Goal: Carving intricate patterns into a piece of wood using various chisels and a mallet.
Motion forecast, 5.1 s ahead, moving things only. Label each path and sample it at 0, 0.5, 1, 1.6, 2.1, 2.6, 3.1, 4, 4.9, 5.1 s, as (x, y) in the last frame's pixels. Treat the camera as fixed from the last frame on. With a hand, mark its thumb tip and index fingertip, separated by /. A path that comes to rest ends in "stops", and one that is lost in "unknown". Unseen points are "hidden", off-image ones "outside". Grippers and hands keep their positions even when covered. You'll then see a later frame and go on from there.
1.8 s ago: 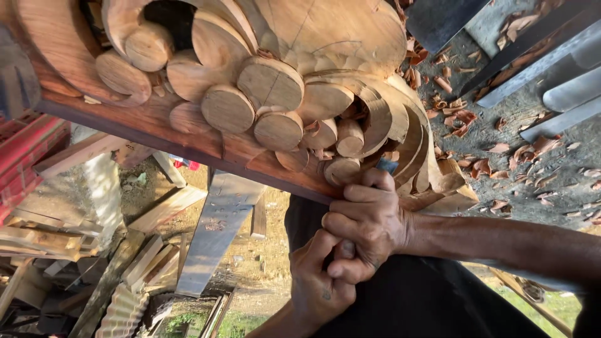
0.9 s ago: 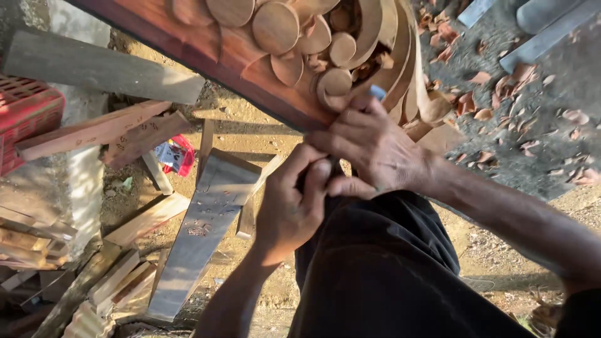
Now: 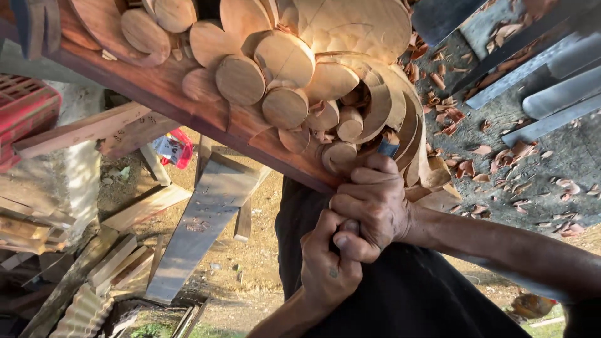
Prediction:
wooden-handled carving chisel: (367, 192) (356, 174) (359, 200) (367, 198) (346, 195) (356, 185) (365, 177) (369, 169) (356, 217) (339, 211)
left hand: (352, 225)/(352, 224) (345, 210)/(348, 206) (363, 251)/(356, 259) (342, 239)/(344, 211) (328, 217)/(329, 209) (342, 212)/(342, 207) (351, 205)/(354, 199) (366, 204)/(369, 195) (344, 245)/(348, 230) (323, 240)/(330, 224)
right hand: (336, 244)/(339, 212) (344, 211)/(340, 192) (348, 193)/(351, 188) (338, 234)/(334, 182) (333, 251)/(316, 187) (339, 253)/(320, 181) (338, 220)/(328, 183) (345, 209)/(336, 175) (339, 250)/(331, 214) (328, 252)/(312, 207)

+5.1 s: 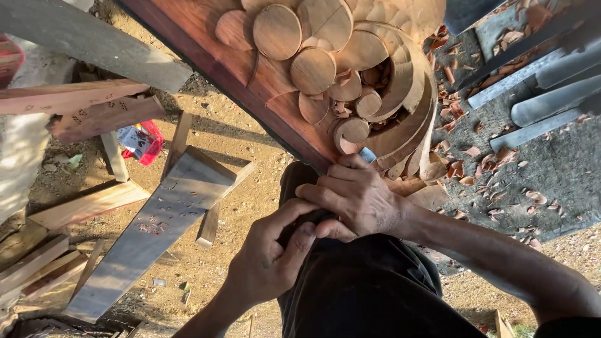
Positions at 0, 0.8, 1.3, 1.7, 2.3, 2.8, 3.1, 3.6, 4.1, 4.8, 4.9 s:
wooden-handled carving chisel: (331, 197) (334, 186) (346, 180) (357, 170) (334, 196) (328, 194) (329, 194) (332, 195) (332, 192) (330, 184) (332, 183)
left hand: (310, 226)/(318, 211) (319, 211)/(324, 202) (328, 206)/(330, 200) (339, 197)/(339, 193) (316, 227)/(322, 216) (312, 218)/(322, 207) (313, 222)/(325, 207) (318, 220)/(326, 204) (318, 214)/(319, 211) (313, 210)/(320, 200) (316, 208)/(322, 198)
right hand: (314, 238)/(302, 190) (316, 230)/(310, 187) (321, 208)/(317, 180) (326, 216)/(315, 175) (320, 258)/(303, 194) (324, 259)/(296, 189) (321, 254)/(297, 190) (330, 262)/(298, 194) (322, 263)/(306, 194) (320, 252)/(300, 182) (322, 255)/(304, 184)

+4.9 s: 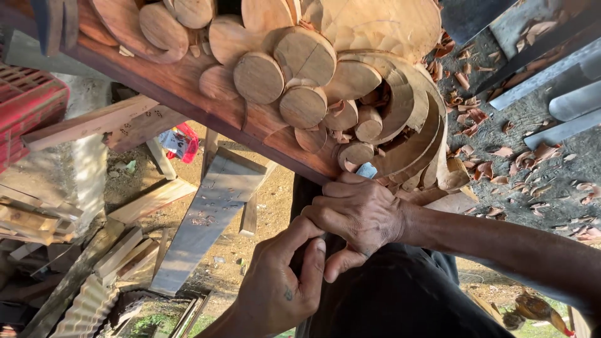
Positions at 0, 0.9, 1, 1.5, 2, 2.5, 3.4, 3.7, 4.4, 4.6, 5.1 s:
wooden-handled carving chisel: (336, 212) (340, 200) (342, 204) (368, 270) (329, 249) (329, 228) (348, 212) (345, 209) (345, 216) (345, 215) (349, 207)
left hand: (319, 243)/(325, 232) (331, 231)/(328, 225) (338, 233)/(336, 229) (340, 303)/(343, 275) (310, 275)/(318, 252) (313, 257)/(319, 242) (330, 244)/(325, 238) (337, 243)/(329, 242) (324, 245)/(320, 241) (327, 244)/(319, 244) (335, 236)/(327, 235)
right hand: (330, 283)/(309, 212) (317, 238)/(333, 209) (323, 233)/(334, 208) (334, 286)/(344, 246) (324, 290)/(301, 227) (325, 285)/(305, 214) (324, 276)/(316, 215) (314, 244)/(322, 218) (309, 273)/(312, 215) (313, 271)/(315, 213) (311, 249)/(327, 213)

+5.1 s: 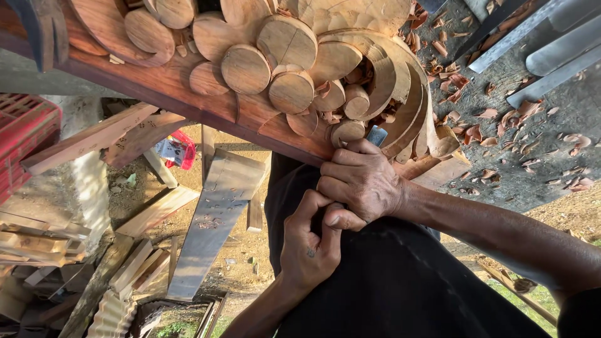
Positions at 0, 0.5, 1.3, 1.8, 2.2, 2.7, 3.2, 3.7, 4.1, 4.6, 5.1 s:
wooden-handled carving chisel: (350, 180) (348, 183) (360, 166) (358, 172) (363, 168) (365, 156) (364, 204) (324, 193) (329, 186) (325, 186) (327, 195)
left hand: (341, 207)/(335, 207) (337, 206)/(332, 202) (348, 197)/(343, 204) (343, 198)/(340, 199) (352, 192)/(346, 196) (362, 192)/(359, 188) (355, 253)/(358, 235) (315, 226)/(316, 215) (321, 218)/(315, 216) (311, 216)/(312, 210) (313, 223)/(315, 215)
right hand: (321, 221)/(331, 189) (326, 231)/(326, 186) (336, 205)/(341, 187) (333, 208)/(334, 179) (335, 208)/(337, 179) (339, 198)/(350, 180) (341, 246)/(332, 208) (323, 256)/(298, 198) (314, 247)/(304, 193) (313, 247)/(299, 194) (319, 248)/(297, 197)

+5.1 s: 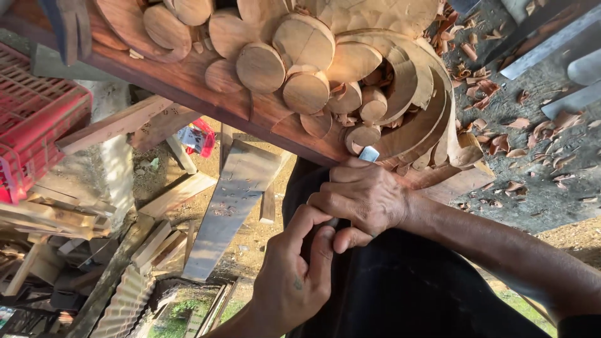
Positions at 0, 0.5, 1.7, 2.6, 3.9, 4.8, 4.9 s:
wooden-handled carving chisel: (344, 199) (343, 188) (343, 189) (363, 183) outside outside outside
left hand: (329, 227)/(331, 218) (331, 216)/(329, 213) (330, 214)/(329, 209) (349, 209)/(344, 205) outside outside outside
right hand: (333, 250)/(315, 198) (321, 239)/(317, 190) (321, 239)/(316, 189) (327, 232)/(330, 188) outside (540, 124)/(508, 121) (524, 122)/(497, 119)

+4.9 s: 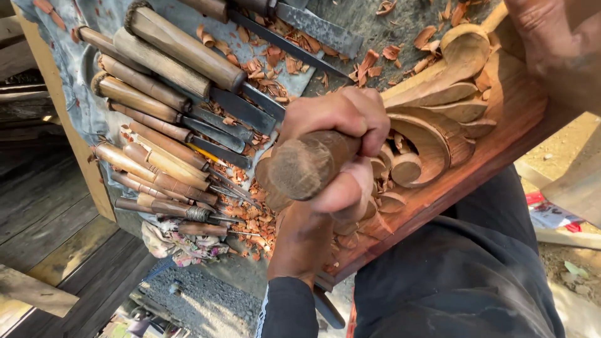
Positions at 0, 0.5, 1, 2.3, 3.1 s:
wooden-handled carving chisel: (319, 160) (390, 115) (362, 161) (382, 154) (350, 156)
left hand: (333, 215)/(352, 118) (418, 169)/(416, 96) (388, 185)/(387, 124) (378, 193)/(399, 126) (354, 232)/(370, 161)
right hand: (522, 14)/(518, 36) (501, 13)/(518, 27) (513, 34)/(520, 22) (483, 29)/(512, 15) (489, 33)/(528, 4)

